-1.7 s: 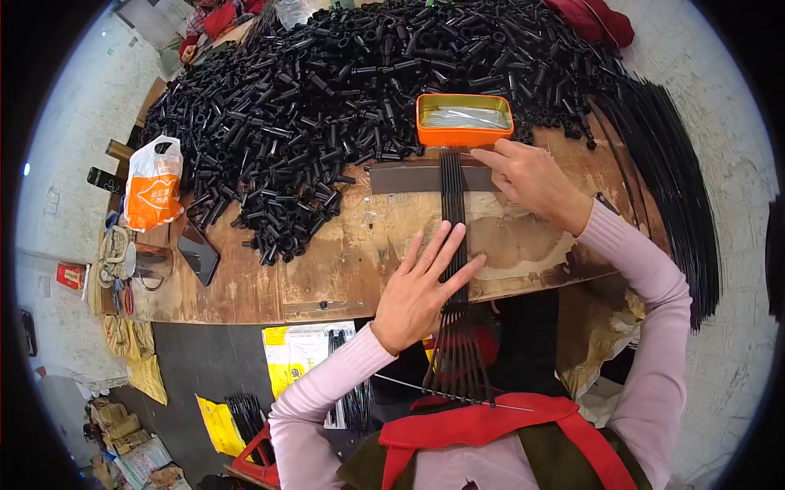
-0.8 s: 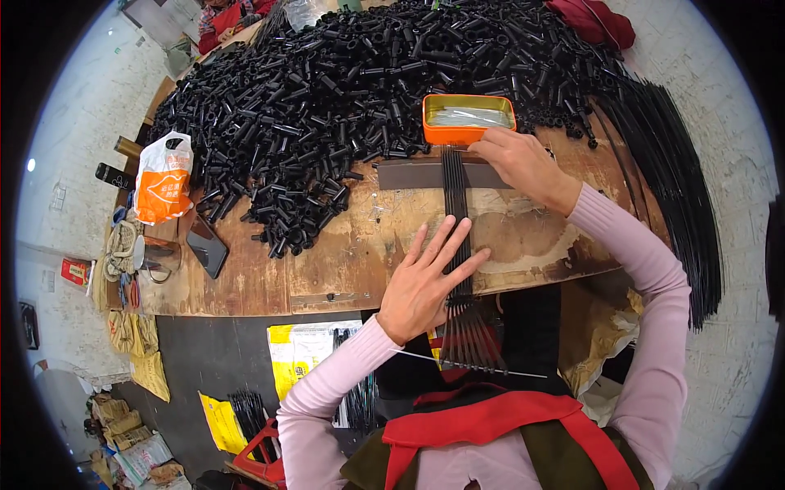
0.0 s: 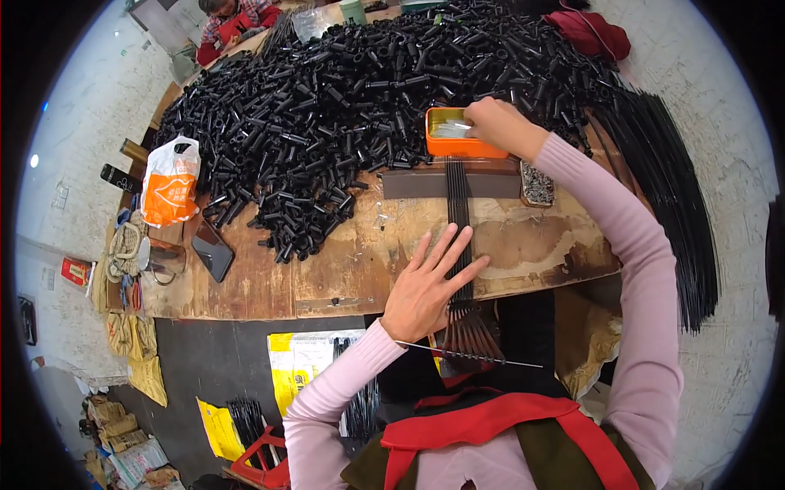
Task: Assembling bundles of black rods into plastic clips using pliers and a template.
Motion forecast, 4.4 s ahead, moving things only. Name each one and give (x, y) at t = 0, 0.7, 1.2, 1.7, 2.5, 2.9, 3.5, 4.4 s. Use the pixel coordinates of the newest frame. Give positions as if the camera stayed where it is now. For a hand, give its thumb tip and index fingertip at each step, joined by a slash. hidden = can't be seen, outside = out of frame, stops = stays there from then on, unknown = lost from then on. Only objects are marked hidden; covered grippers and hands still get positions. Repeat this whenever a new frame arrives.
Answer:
bundle of black rods: (461, 269) (457, 307) (458, 308) (458, 310) (460, 309) (459, 310) (493, 173) (572, 314)
long metal needle: (469, 355) (419, 456) (420, 456) (421, 456) (424, 454) (425, 454) hidden hidden
thin silver wire: (459, 125) (450, 171) (449, 173) (448, 172) (458, 172) (452, 172) hidden hidden
left hand: (443, 285)/(487, 258) (436, 299)/(487, 268) unknown
right hand: (469, 125)/(472, 120) (493, 173)/(479, 163) (494, 177)/(478, 167) (493, 175)/(477, 166) (500, 168)/(499, 163) (480, 170)/(470, 157) (490, 271)/(465, 261) (631, 155)/(576, 184)

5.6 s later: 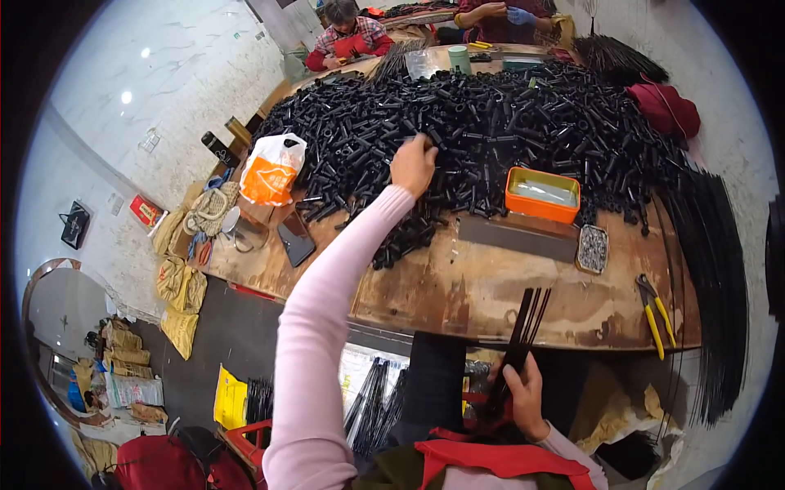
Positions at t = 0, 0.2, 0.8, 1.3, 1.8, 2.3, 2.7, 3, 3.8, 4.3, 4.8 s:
bundle of black rods: (513, 361) (513, 355) (505, 366) (483, 436) (476, 448) stops
black plastic sleeve: hidden hidden (433, 173) (424, 376) (410, 350) (413, 361) (417, 372) stops
slim black plastic tube: hidden hidden hidden hidden (431, 341) (442, 362) (452, 367) (452, 367) (455, 362) (457, 364) (460, 367)
left hand: (430, 149)/(429, 147) (426, 134)/(434, 125) (446, 185)/(429, 182) (489, 416)/(498, 394) (430, 338)/(431, 335) (431, 357)/(440, 354) (444, 370)/(454, 367) (446, 370)/(451, 365) (448, 370)/(455, 347) (450, 369)/(460, 357) (452, 374)/(463, 361)
right hand: (507, 367)/(504, 358) (509, 360)/(502, 354) (514, 356)/(498, 356) (480, 395)/(478, 388) (468, 411)/(468, 405) (469, 411)/(468, 405) (467, 416)/(467, 410) (467, 415)/(467, 408) stops

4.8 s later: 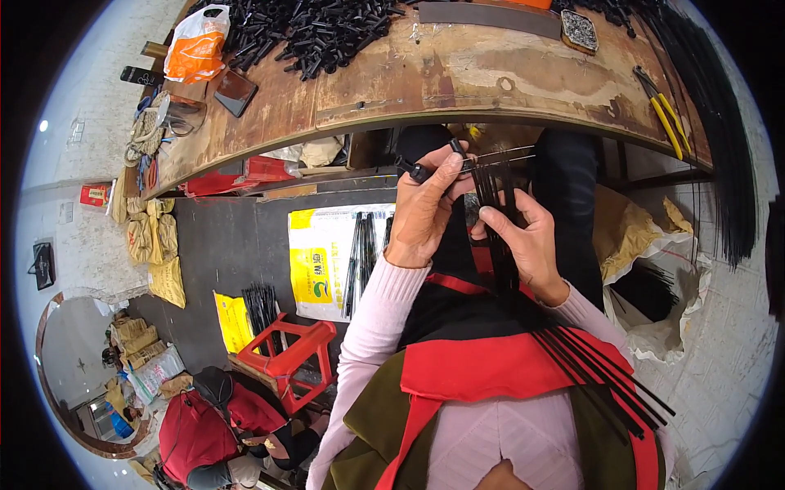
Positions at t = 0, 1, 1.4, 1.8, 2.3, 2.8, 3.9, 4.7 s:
bundle of black rods: (505, 267) (503, 261) (502, 265) (501, 268) (502, 259) (500, 260) (497, 261) (492, 238)
thin silver wire: (495, 154) (489, 156) (480, 157) (484, 160) (483, 161) (480, 159) (480, 157) (488, 145)
black plastic sleeve: (412, 169) (421, 181) (426, 182) (430, 120) (455, 117) (457, 127) (445, 138) (448, 135)
left hand: (453, 160)/(461, 148) (457, 174)/(466, 153) (456, 174)/(476, 166) (467, 117)/(489, 110) (470, 141)/(465, 122) (463, 143)/(459, 122) (456, 185)/(438, 170) (455, 184)/(449, 155)
right hand: (484, 211)/(481, 202) (486, 205)/(475, 198) (487, 202)/(471, 191) (485, 208)/(469, 187) (487, 207)/(472, 181) (487, 205)/(470, 180) (480, 206)/(463, 180) (482, 202)/(461, 182)

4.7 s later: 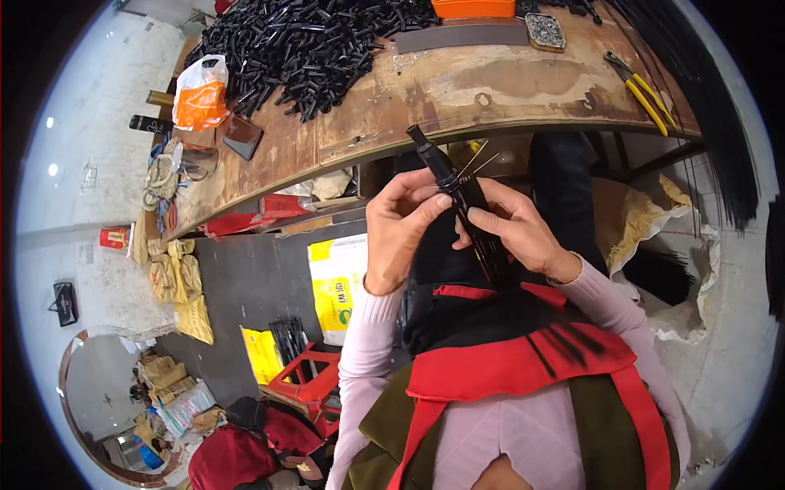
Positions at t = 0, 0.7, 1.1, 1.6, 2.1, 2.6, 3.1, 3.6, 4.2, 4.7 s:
bundle of black rods: (487, 245) (440, 212) (434, 207) (438, 212) (429, 189) (434, 205) (426, 202) stops
thin silver wire: (478, 168) (445, 158) (441, 149) hidden hidden hidden hidden hidden hidden hidden
thin silver wire: (471, 160) (442, 156) (437, 147) hidden hidden hidden hidden hidden hidden hidden
black plastic sleeve: (433, 157) (400, 144) (394, 141) (399, 145) (419, 117) (417, 125) (413, 129) (415, 136) (415, 145) (411, 141)
left hand: (446, 201)/(437, 175) (413, 179)/(414, 155) (406, 174)/(410, 149) (417, 178)/(418, 149) (455, 170)/(438, 149) (455, 169)/(447, 153) (459, 170)/(451, 158) (459, 173)/(454, 160) (460, 175)/(455, 164) (460, 181)/(458, 169)
right hand: (472, 213)/(453, 198) (449, 201)/(441, 192) (444, 194)/(434, 186) (451, 194)/(439, 189) (454, 183)/(453, 173) (451, 185)/(450, 174) (452, 185)/(456, 177) (457, 189)/(456, 181) (458, 190)/(458, 186) (455, 195)/(454, 192)

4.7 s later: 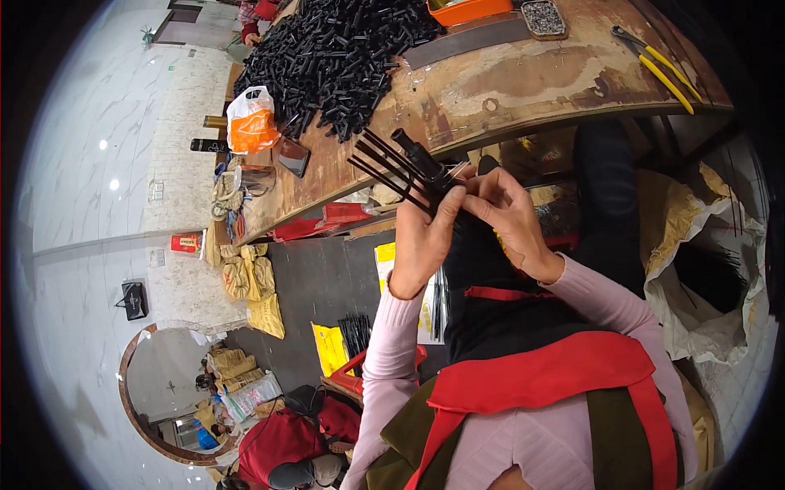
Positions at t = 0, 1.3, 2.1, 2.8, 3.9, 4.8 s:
bundle of black rods: (442, 211) (469, 189) (470, 234) (483, 232) (471, 225) (475, 233)
black plastic sleeve: (420, 158) (466, 167) (473, 187) (486, 180) (466, 174) (483, 186)
yellow-handled pliers: (654, 64) (673, 106) (542, 217) (561, 223) (553, 216) (558, 225)
left hand: (463, 191)/(466, 178) (507, 193)/(507, 186) (499, 233)/(512, 188) (513, 231)/(528, 197) (497, 209)/(499, 199) (509, 230)/(506, 219)
right hand: (468, 203)/(468, 199) (653, 97)/(642, 100) (563, 220)/(532, 195) (578, 255)/(592, 220) (559, 245)/(547, 225) (575, 255)/(549, 209)

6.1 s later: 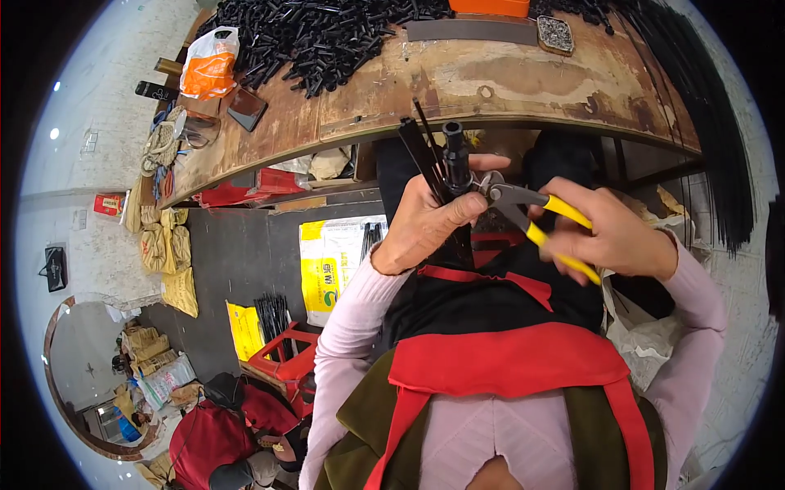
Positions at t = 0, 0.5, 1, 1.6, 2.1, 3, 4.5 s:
bundle of black rods: (445, 200) (443, 202) (451, 198) (465, 160) (459, 172) (426, 186) (438, 197)
black plastic sleeve: (455, 154) (449, 159) (460, 155) (469, 121) (469, 127) (438, 145) (451, 153)
yellow-handled pliers: (537, 214) (520, 214) (536, 218) (550, 43) (546, 36) (555, 73) (515, 135)
left hand: (488, 201)/(494, 169) (483, 201)/(478, 183) (490, 203)/(487, 181) (489, 144)/(495, 145) (488, 154)/(494, 153) (438, 169)/(470, 147) (438, 178)/(480, 133)
right hand: (557, 251)/(543, 226) (520, 237)/(517, 240) (532, 235)/(540, 255) (574, 49)/(570, 43) (564, 46)/(565, 36) (522, 105)/(520, 103) (501, 179)/(508, 172)

